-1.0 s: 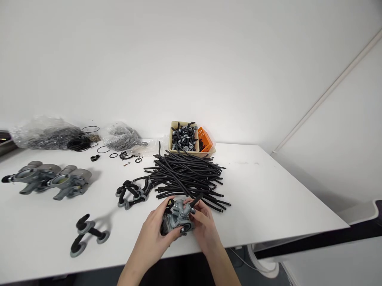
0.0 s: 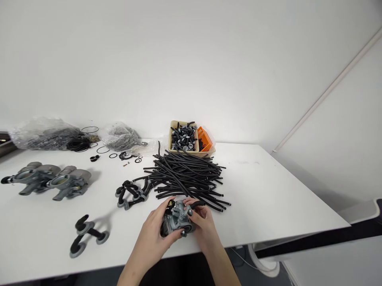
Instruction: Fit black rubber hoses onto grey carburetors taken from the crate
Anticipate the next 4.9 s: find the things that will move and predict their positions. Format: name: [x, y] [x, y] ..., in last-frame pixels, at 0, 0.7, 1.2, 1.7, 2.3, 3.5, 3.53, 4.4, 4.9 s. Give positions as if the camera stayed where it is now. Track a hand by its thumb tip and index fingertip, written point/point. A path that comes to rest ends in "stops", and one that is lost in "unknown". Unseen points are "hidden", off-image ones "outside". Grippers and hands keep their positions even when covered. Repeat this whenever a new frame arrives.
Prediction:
grey carburetor: [177, 219] [177, 219] [178, 221] [177, 220] [177, 220] [178, 220] [178, 220] [175, 219] [170, 222]
carburetor cap with short black elbow hose: [196, 205] [194, 200] [195, 201] [194, 199] [194, 199] [194, 197] [195, 196] [192, 197] [181, 193]
left hand: [175, 225]/[173, 197] [174, 226]/[173, 197] [175, 228]/[173, 198] [175, 226]/[172, 198] [175, 227]/[172, 199] [175, 227]/[172, 198] [175, 227]/[172, 198] [173, 218]/[168, 198] [164, 215]/[166, 198]
right hand: [188, 212]/[188, 206] [188, 212]/[186, 203] [186, 211]/[187, 206] [189, 211]/[185, 207] [191, 208]/[185, 207] [192, 205]/[188, 205] [191, 205]/[189, 206] [191, 197]/[190, 196] [184, 195]/[182, 190]

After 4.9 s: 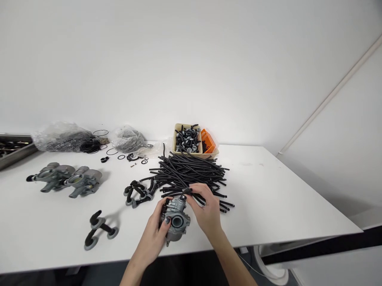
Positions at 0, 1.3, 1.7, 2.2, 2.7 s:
grey carburetor: [175, 220] [165, 216] [156, 215] [160, 212] [162, 213]
carburetor cap with short black elbow hose: [186, 192] [165, 188] [157, 187] stops
long black rubber hose: hidden hidden [201, 160] [245, 154] [227, 203]
left hand: [170, 213]/[171, 197] [154, 208]/[158, 201] [136, 208]/[159, 199] [144, 202]/[155, 194] [150, 209]/[157, 194]
right hand: [188, 194]/[186, 190] [197, 184]/[190, 177] [208, 162]/[204, 164] [223, 163]/[220, 158] [205, 207]/[204, 207]

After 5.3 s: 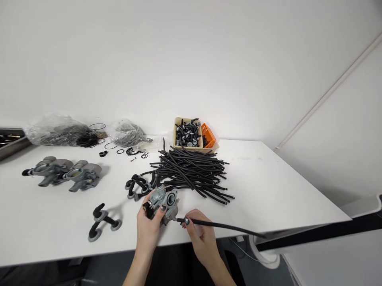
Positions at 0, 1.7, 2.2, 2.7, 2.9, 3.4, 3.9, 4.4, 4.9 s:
long black rubber hose: [221, 226] [241, 192] [234, 188] [212, 234] [215, 237] [216, 236] [217, 240] [218, 242] [234, 245]
right hand: [188, 217]/[182, 227] [259, 200]/[255, 201] [204, 177]/[203, 171] [198, 211]/[193, 220] [194, 213]/[189, 216] [194, 214]/[194, 216] [196, 213]/[190, 212] [195, 215]/[191, 212] [190, 220]/[187, 223]

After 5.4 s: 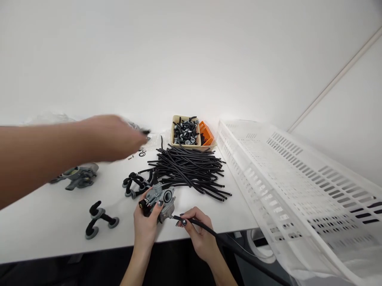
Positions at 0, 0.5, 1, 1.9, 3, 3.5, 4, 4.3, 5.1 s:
grey carburetor: [159, 202] [160, 201] [162, 201] [163, 201] [162, 201] [166, 208] [171, 213] [171, 218] [173, 219]
long black rubber hose: [224, 241] [218, 243] [215, 248] [218, 246] [200, 254] [192, 196] [181, 192] [172, 243] [154, 238]
left hand: [160, 197]/[153, 189] [160, 195]/[153, 189] [165, 195]/[156, 187] [164, 195]/[158, 187] [165, 196]/[157, 188] [164, 207]/[163, 191] [156, 206]/[167, 194] [152, 198]/[168, 198] [165, 204]/[175, 196]
right hand: [184, 218]/[181, 220] [182, 218]/[179, 221] [181, 219]/[178, 222] [180, 218]/[179, 221] [179, 217]/[179, 230] [179, 216]/[189, 209] [181, 217]/[183, 210] [177, 231]/[185, 203] [179, 235]/[187, 185]

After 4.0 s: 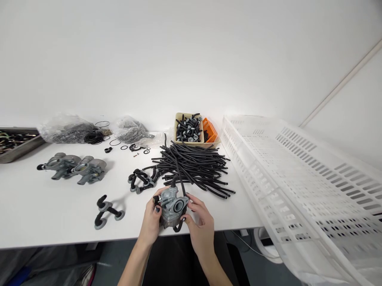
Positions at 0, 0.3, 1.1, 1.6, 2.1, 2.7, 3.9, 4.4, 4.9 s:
grey carburetor: [173, 208] [172, 213] [174, 214] [166, 200] [165, 200] [166, 199] hidden hidden hidden
carburetor cap with short black elbow hose: [174, 182] [177, 186] [179, 187] [164, 178] [164, 180] [164, 179] hidden hidden hidden
long black rubber hose: [183, 188] [172, 237] [155, 231] [173, 219] [172, 220] [175, 211] hidden hidden hidden
white plastic crate: [301, 187] [301, 187] [301, 187] [301, 187] [301, 187] [301, 187] [323, 183] [323, 187] [322, 189]
left hand: [157, 201]/[169, 190] [153, 193]/[170, 194] [166, 199]/[176, 192] [163, 195]/[159, 186] stops
right hand: [183, 212]/[184, 206] [177, 226]/[186, 198] [178, 230]/[188, 182] [179, 227]/[172, 221] [185, 220]/[174, 222] [185, 211]/[182, 209] [328, 245]/[341, 252] [324, 246]/[350, 280] [280, 233]/[283, 217]

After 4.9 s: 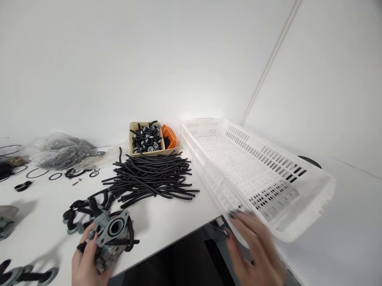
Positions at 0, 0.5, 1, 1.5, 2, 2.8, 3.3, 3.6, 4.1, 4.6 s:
grey carburetor: hidden [112, 238] [113, 237] [113, 237] [112, 238] [113, 238] [113, 237] [113, 236] [187, 210] [183, 224]
carburetor cap with short black elbow hose: hidden [99, 208] [99, 209] [100, 210] [97, 209] [100, 209] [98, 208] [97, 207] [170, 177] [178, 181]
long black rubber hose: hidden [130, 241] [130, 240] [131, 240] [129, 241] [131, 239] [132, 237] [133, 237] [201, 215] [191, 243]
white plastic crate: [249, 171] [249, 171] [249, 171] [249, 171] [249, 171] [252, 175] [253, 177] [255, 178] [259, 178] [259, 178]
long black rubber hose: hidden hidden [176, 154] [186, 116] [149, 159] hidden hidden hidden hidden hidden
right hand: [226, 220]/[224, 206] [180, 161]/[183, 156] [186, 150]/[181, 146] [217, 115]/[203, 111] [174, 159]/[166, 155] [246, 214]/[242, 201] [246, 219]/[241, 201] unknown

